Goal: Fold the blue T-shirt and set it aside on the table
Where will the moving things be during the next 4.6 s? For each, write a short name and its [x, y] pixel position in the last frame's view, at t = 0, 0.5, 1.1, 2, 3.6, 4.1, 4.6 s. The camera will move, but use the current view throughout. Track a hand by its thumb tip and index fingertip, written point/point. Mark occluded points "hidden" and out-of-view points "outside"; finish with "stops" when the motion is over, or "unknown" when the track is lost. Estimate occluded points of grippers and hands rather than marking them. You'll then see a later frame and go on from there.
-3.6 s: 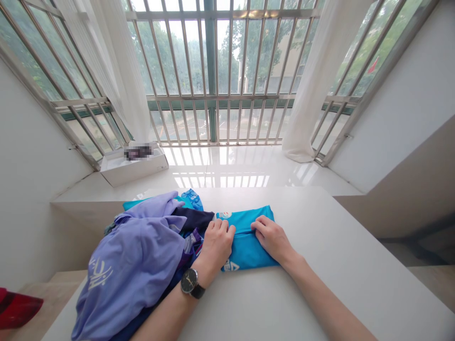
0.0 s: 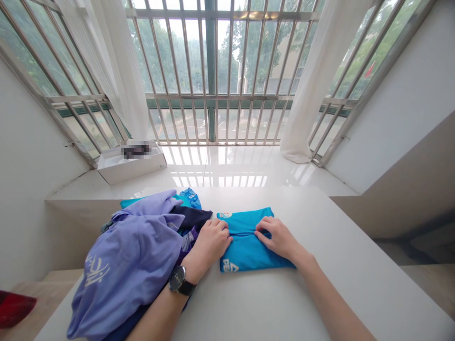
bright blue T-shirt: [247, 240] [254, 240] [251, 239] [262, 278] [258, 307] [256, 310] outside
left hand: [232, 237]/[228, 238] [243, 243]/[244, 241] [236, 234]/[238, 235] [247, 276]/[257, 268] outside/[252, 327] outside outside
right hand: [256, 231]/[257, 234] [273, 217]/[274, 223] [265, 228]/[267, 231] [273, 272]/[273, 277] outside/[273, 334] unknown

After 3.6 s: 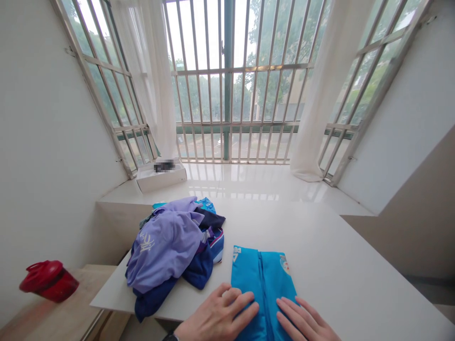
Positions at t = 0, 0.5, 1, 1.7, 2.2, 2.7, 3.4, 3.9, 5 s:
bright blue T-shirt: [263, 296] [261, 295] [279, 328] [269, 254] [268, 249] [267, 245] [269, 235] [267, 235] [317, 221]
left hand: [246, 318]/[257, 306] outside/[265, 340] [256, 312]/[271, 317] [250, 214]/[241, 208] [263, 249]/[255, 229] [273, 261]/[263, 233] [276, 244]/[268, 223] [258, 261]/[247, 232] unknown

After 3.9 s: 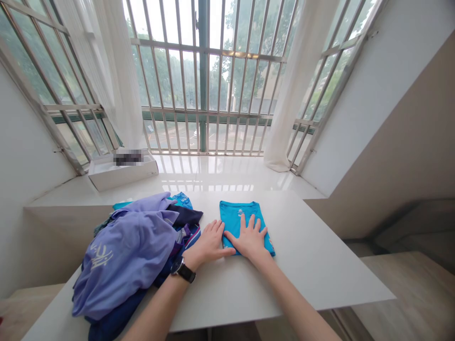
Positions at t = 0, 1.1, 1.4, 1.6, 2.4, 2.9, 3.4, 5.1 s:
bright blue T-shirt: [245, 227] [288, 209] [289, 209] [290, 209] [291, 207] [293, 207] [293, 208] [296, 205]
lavender T-shirt: [128, 253] [128, 253] [128, 253] [128, 253] [128, 253] [128, 253] [128, 253] [180, 254]
right hand: [226, 232]/[245, 215] [279, 217]/[294, 206] [284, 221]/[305, 211] [284, 221]/[305, 213] [290, 216]/[308, 211] stops

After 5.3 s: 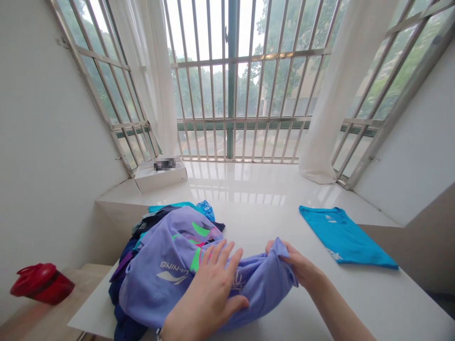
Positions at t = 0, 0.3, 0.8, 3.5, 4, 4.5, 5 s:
lavender T-shirt: [199, 273] [233, 250] [240, 262] [308, 303] [255, 289] [251, 292] [250, 294]
left hand: [242, 300]/[244, 253] [203, 292]/[222, 256] [225, 298]/[251, 281] [174, 283]/[174, 283] [198, 198]/[196, 183] [220, 327]/[230, 299] outside
right hand: [276, 252]/[269, 257] [319, 221]/[311, 222] [313, 221]/[309, 219] outside [352, 212]/[351, 208] [363, 329]/[356, 294] [317, 269]/[320, 267]

